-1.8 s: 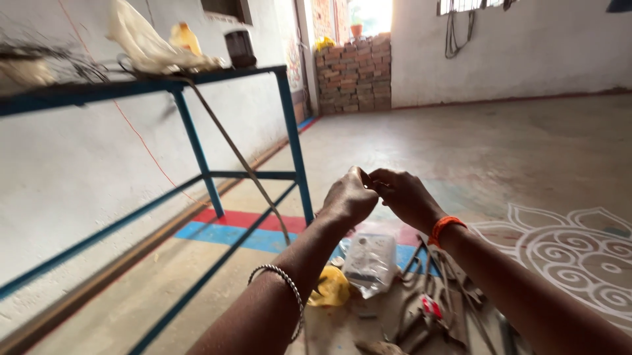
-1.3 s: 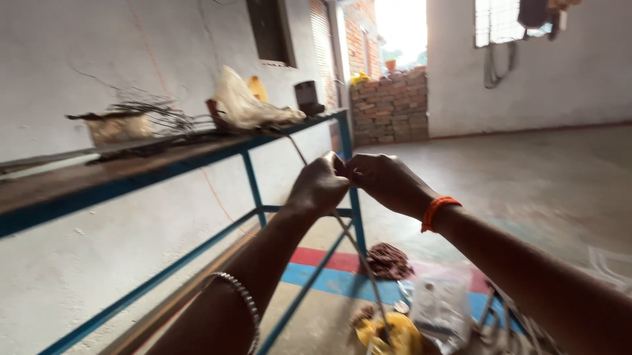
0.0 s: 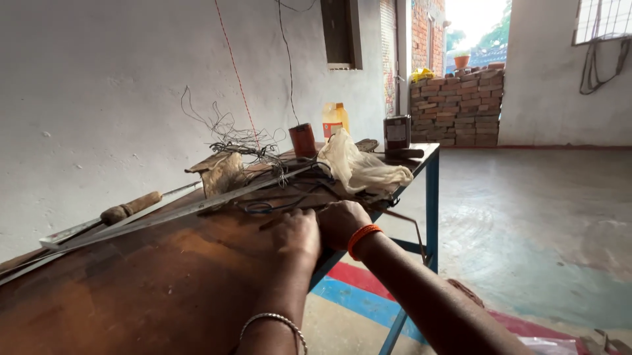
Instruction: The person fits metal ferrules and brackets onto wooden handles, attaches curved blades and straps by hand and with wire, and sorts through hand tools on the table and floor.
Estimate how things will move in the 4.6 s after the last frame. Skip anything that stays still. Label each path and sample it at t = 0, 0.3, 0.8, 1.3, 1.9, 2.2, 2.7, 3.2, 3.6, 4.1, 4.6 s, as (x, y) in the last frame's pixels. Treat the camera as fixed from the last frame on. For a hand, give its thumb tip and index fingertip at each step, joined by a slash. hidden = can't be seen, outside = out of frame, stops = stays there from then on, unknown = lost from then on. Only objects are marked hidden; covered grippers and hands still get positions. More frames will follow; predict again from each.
long flexible measuring tape strip: (407, 221) (407, 221) (407, 221) (298, 167) (294, 171) (328, 160) (336, 158) (315, 146) (300, 140) (329, 175) (339, 162)
left hand: (307, 225)/(307, 216) (299, 212)/(300, 192) (286, 213)/(286, 205) (278, 192)/(271, 197) (273, 180)/(267, 148) (315, 183)/(322, 142) (318, 177)/(331, 142) (307, 161)/(310, 122) (304, 145)/(294, 116) (315, 182)/(313, 169) (322, 181)/(316, 176)
right hand: (325, 228)/(329, 229) (317, 230)/(321, 221) (318, 214)/(314, 201) (315, 195)/(305, 186) (317, 192)/(316, 188) (314, 201)/(310, 181) (312, 185)/(307, 184) (310, 181)/(307, 179) (314, 178)/(312, 172) (334, 169)/(335, 162) (333, 171)/(331, 162)

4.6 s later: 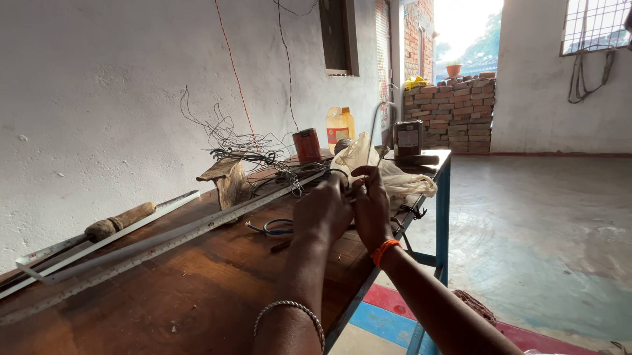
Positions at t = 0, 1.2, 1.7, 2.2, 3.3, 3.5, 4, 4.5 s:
long flexible measuring tape strip: (363, 173) (286, 157) (353, 147) (370, 169) (545, 329) (533, 352) outside outside
left hand: (348, 196)/(339, 189) (290, 157)/(310, 166) (343, 159)/(337, 155) (361, 177)/(349, 189) outside outside outside outside
right hand: (358, 183)/(356, 173) (336, 192)/(358, 166) (350, 188)/(356, 173) (369, 184)/(368, 178) outside outside outside outside

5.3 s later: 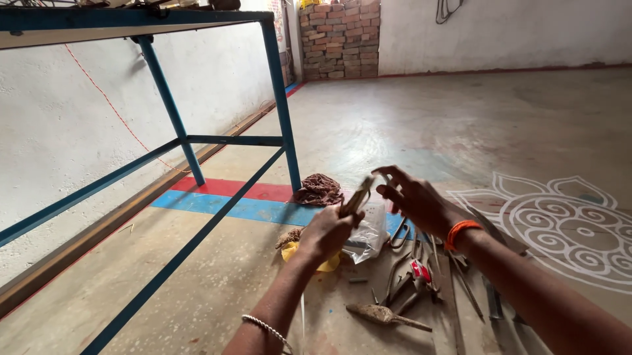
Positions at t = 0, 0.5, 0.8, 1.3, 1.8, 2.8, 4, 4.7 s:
long flexible measuring tape strip: (357, 197) (324, 194) (272, 163) (362, 209) (323, 183) (256, 175) (277, 194) (291, 172)
left hand: (361, 210)/(358, 223) (329, 198)/(343, 199) (291, 165)/(289, 163) (354, 227)/(337, 216) (334, 190)/(342, 199) (278, 173)/(251, 169) (289, 203)/(291, 209) (306, 164)/(309, 166)
right hand: (382, 190)/(376, 175) (348, 250)/(345, 243) (352, 255)/(352, 258) (375, 215)/(368, 227) (375, 206)/(366, 192) (356, 253)/(351, 255) (397, 213)/(393, 226) (355, 249)/(355, 256)

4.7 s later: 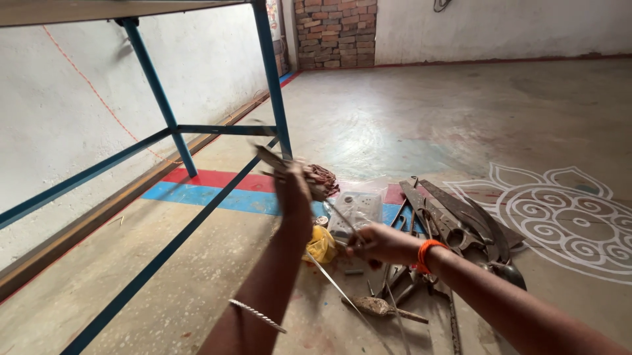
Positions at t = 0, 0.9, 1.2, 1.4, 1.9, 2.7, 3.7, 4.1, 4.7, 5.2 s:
long flexible measuring tape strip: (281, 168) (340, 218) (342, 208) (319, 189) (303, 175) (346, 223) (329, 190) (351, 204) (346, 180) (356, 174)
left hand: (298, 159)/(301, 161) (332, 225)/(327, 224) (352, 226)/(350, 231) (331, 184)/(340, 183) (306, 154)/(314, 164) (359, 246)/(346, 244) (348, 197)/(315, 195) (363, 233)/(346, 226) (366, 190)/(355, 198) (373, 181)/(370, 191)
right hand: (349, 248)/(349, 256) (380, 194)/(377, 212) (385, 193)/(384, 204) (382, 229)/(377, 227) (367, 245)/(372, 256) (378, 196)/(375, 193) (375, 235)/(373, 235) (370, 208)/(362, 202) (373, 177)/(376, 160) (376, 187)/(373, 187)

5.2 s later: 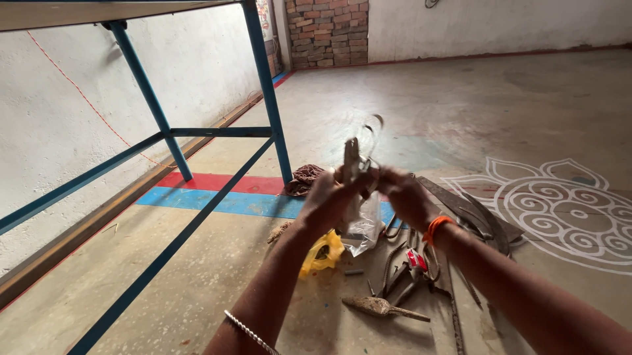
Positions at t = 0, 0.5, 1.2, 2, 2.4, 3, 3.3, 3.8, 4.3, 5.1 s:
long flexible measuring tape strip: (354, 170) (358, 190) (359, 197) (375, 223) (381, 214) (381, 231) (376, 245) (360, 253) (356, 259) (363, 281)
awl with thick wooden handle: (377, 307) (377, 307) (377, 307) (377, 307) (377, 307) (377, 307) (388, 295) (384, 277) (364, 257) (361, 264)
left hand: (370, 176)/(367, 186) (374, 205)/(362, 217) (375, 183)/(373, 199) (384, 228)/(378, 245) (392, 233)/(376, 241) (384, 258)/(358, 236) (367, 274)/(357, 248) (348, 275)/(346, 263) (355, 274)/(346, 260) (366, 282)/(341, 257)
right hand: (374, 182)/(371, 182) (394, 175)/(385, 178) (405, 289)/(401, 288) (385, 215)/(383, 212) (389, 205)/(389, 205) (388, 276)/(388, 270) (392, 310)/(385, 286) (399, 288)/(385, 272) (373, 272)/(372, 253) (373, 285)/(371, 258)

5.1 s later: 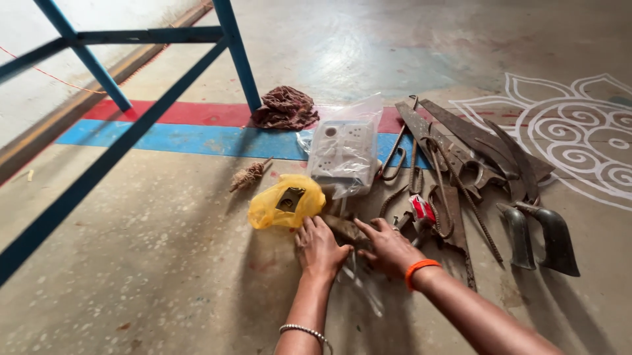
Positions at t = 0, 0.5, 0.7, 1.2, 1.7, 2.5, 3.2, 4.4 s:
long flexible measuring tape strip: (348, 266) (338, 289) (338, 289) (338, 289) (338, 289) hidden hidden hidden
awl with thick wooden handle: (344, 228) (351, 233) (358, 263) (358, 263) (358, 263) hidden hidden hidden
left hand: (350, 246)/(317, 217) (336, 246)/(318, 220) (338, 218)/(325, 198) (393, 119)/(377, 101) unknown
right hand: (360, 254)/(356, 217) (375, 262)/(356, 227) (372, 235)/(359, 207) (387, 173)/(376, 104) unknown

